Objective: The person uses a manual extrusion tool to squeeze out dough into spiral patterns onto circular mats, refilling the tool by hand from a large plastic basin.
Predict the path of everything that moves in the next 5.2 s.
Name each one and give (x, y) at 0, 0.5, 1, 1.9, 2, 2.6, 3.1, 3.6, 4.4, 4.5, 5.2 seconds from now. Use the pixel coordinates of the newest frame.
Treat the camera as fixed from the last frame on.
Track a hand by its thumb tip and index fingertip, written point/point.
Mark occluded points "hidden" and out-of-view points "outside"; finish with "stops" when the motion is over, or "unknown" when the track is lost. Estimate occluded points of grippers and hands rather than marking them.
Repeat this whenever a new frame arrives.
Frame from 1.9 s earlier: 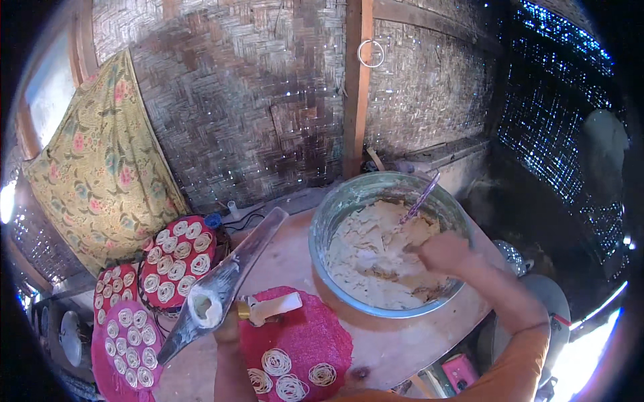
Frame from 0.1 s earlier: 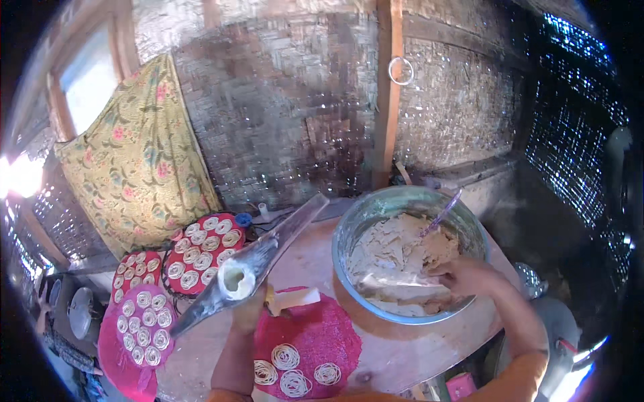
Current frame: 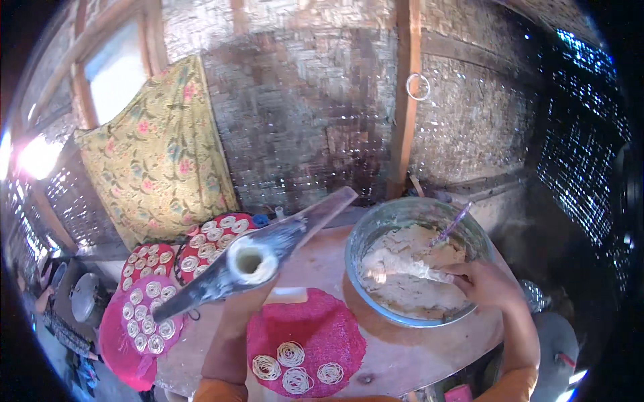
dark wooden press handle with brass barrel: (251, 262) (302, 276) (288, 312) (241, 305) (259, 315) (250, 302) (249, 285) (263, 286) (215, 269) (241, 273) (317, 361)
wooden press handle with white plunger: (279, 295) (278, 333) (189, 321) (181, 343) (189, 338) (192, 337) (246, 340) (209, 321) (315, 353) (324, 354) (337, 362)
wooden dough spatula: (418, 270) (353, 273) (327, 313) (309, 343) (296, 355) (299, 336) (306, 285) (302, 287) (451, 311) stops
left hand: (280, 268)/(271, 258) (311, 289)/(310, 268) (288, 308)/(277, 293) (253, 314)/(240, 293) (262, 311)/(252, 291) (267, 300)/(251, 284) (263, 300)/(250, 276) (274, 285)/(254, 264) (226, 279)/(235, 278) (249, 280)/(258, 276) (332, 384)/(333, 368)
right hand: (453, 283)/(445, 271) (398, 309)/(389, 291) (384, 309)/(362, 298) (387, 345)/(364, 328) (370, 344)/(346, 326) (375, 335)/(351, 316) (365, 321)/(351, 296) (342, 322)/(335, 303) (351, 322)/(308, 330) (359, 320)/(301, 331) outside/(339, 339)

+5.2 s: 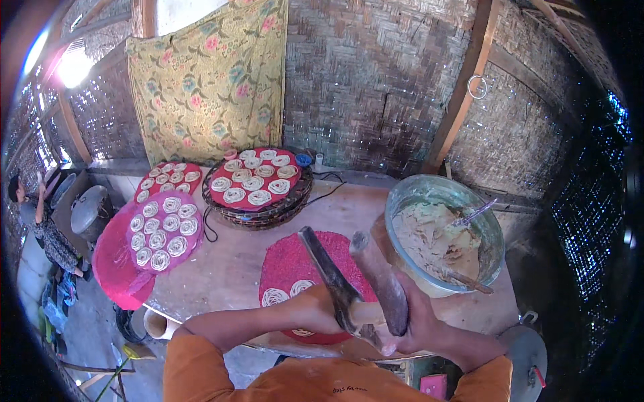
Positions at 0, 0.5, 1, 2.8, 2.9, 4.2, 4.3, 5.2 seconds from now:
dark wooden press handle with brass barrel: (343, 299) (387, 312) (371, 309) (369, 311) (369, 311) (338, 262) (339, 262) (353, 272)
wooden press handle with white plunger: (385, 289) (448, 282) (398, 294) (392, 297) (390, 298) (356, 249) (355, 249) (370, 260)
left hand: (353, 325)/(355, 310) (371, 225)/(402, 185) (341, 232)/(365, 234) (341, 232)/(360, 238) (341, 231)/(359, 238) (292, 197)/(304, 200) (291, 197)/(303, 201) (304, 201)/(317, 209)
right hand: (380, 356)/(389, 268) (465, 312)/(402, 326) (423, 316)/(390, 334) (413, 332)/(395, 335) (411, 332)/(394, 336) (383, 271)/(389, 290) (382, 272)/(387, 292) (397, 277)/(391, 302)

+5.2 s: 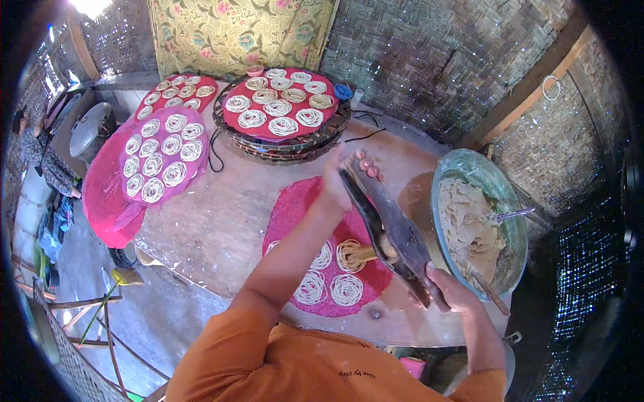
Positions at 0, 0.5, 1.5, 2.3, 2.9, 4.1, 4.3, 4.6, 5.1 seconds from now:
dark wooden press handle with brass barrel: (382, 246) (394, 266) (380, 242) (282, 210) (291, 207) (323, 269) (341, 234) (290, 246) (116, 192)
wooden press handle with white plunger: (406, 237) (411, 255) (399, 239) (289, 194) (299, 193) (354, 299) (432, 346) (386, 299) (275, 161)
left hand: (343, 143)/(357, 158) (360, 167)/(371, 180) (350, 132)/(360, 154) (207, 141)/(213, 153) (218, 152)/(223, 161) (353, 287)/(358, 266) (346, 287)/(352, 267) (288, 254)/(286, 239) (149, 197)/(141, 161)
right hand: (428, 264)/(411, 288) (435, 283)/(424, 304) (418, 269)/(403, 282) (319, 206)/(334, 230) (329, 202)/(343, 215) (380, 252)/(367, 244) outside (397, 126)/(405, 115) (367, 149)/(347, 144)

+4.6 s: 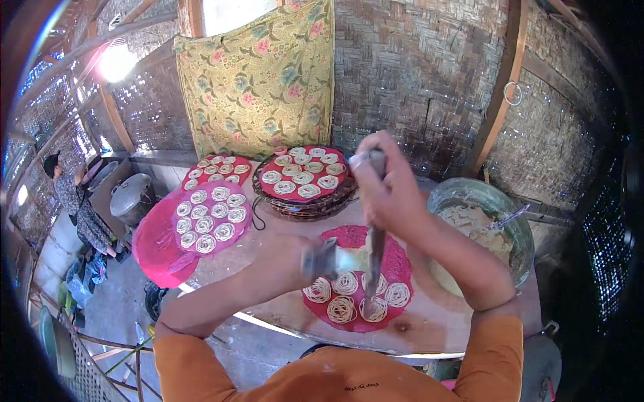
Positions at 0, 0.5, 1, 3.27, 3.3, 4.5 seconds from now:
dark wooden press handle with brass barrel: (320, 259) (197, 223) (216, 231) (230, 207) (233, 207) (343, 211)
wooden press handle with white plunger: (374, 256) (305, 205) (243, 249) (262, 241) (264, 240) hidden
wooden dough spatula: (496, 280) (496, 280) (496, 280) (485, 236) (484, 231) (403, 210)
left hand: (319, 264)/(317, 256) (224, 226)/(215, 205) (240, 238)/(226, 227) (251, 210)/(247, 203) (252, 210)/(247, 202) (354, 222)/(352, 203)
right hand: (355, 163)/(358, 157) (367, 192)/(352, 192) (339, 256)/(333, 250) (499, 249)/(492, 240) (495, 244)/(487, 234) (442, 245)/(431, 229)

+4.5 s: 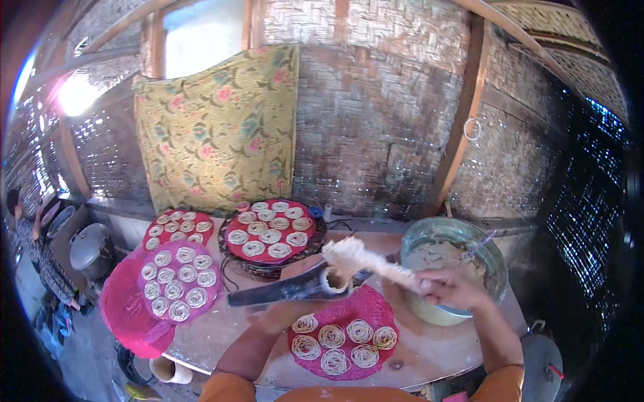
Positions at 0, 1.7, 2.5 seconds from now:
dark wooden press handle with brass barrel: (332, 280) (273, 255) (221, 257)
wooden press handle with white plunger: hidden (228, 305) (253, 309)
wooden dough spatula: (387, 269) (299, 289) (465, 301)
left hand: (345, 289)/(340, 271) (290, 267)/(280, 256) (243, 270)/(238, 251)
right hand: (426, 292)/(414, 279) (334, 314)/(325, 289) (471, 292)/(473, 284)

